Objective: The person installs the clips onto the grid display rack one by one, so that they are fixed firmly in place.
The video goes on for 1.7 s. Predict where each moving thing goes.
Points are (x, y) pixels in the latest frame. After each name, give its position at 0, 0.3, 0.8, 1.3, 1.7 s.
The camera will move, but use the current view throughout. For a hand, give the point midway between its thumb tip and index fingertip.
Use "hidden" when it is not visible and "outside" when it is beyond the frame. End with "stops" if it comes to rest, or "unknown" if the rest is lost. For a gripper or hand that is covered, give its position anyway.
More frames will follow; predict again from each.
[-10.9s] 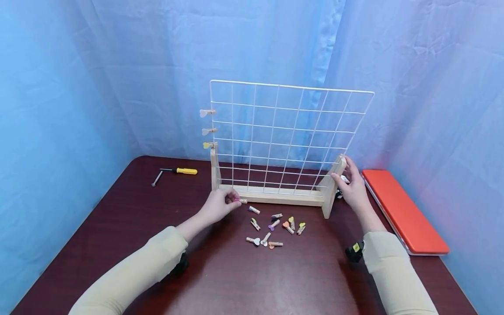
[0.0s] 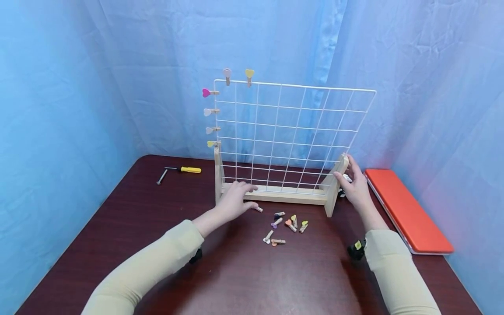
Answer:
navy heart clip: (258, 208) (258, 208) (257, 209) (260, 197) (261, 167)
left hand: (263, 196) (262, 205) (259, 208) (262, 196) (264, 169)

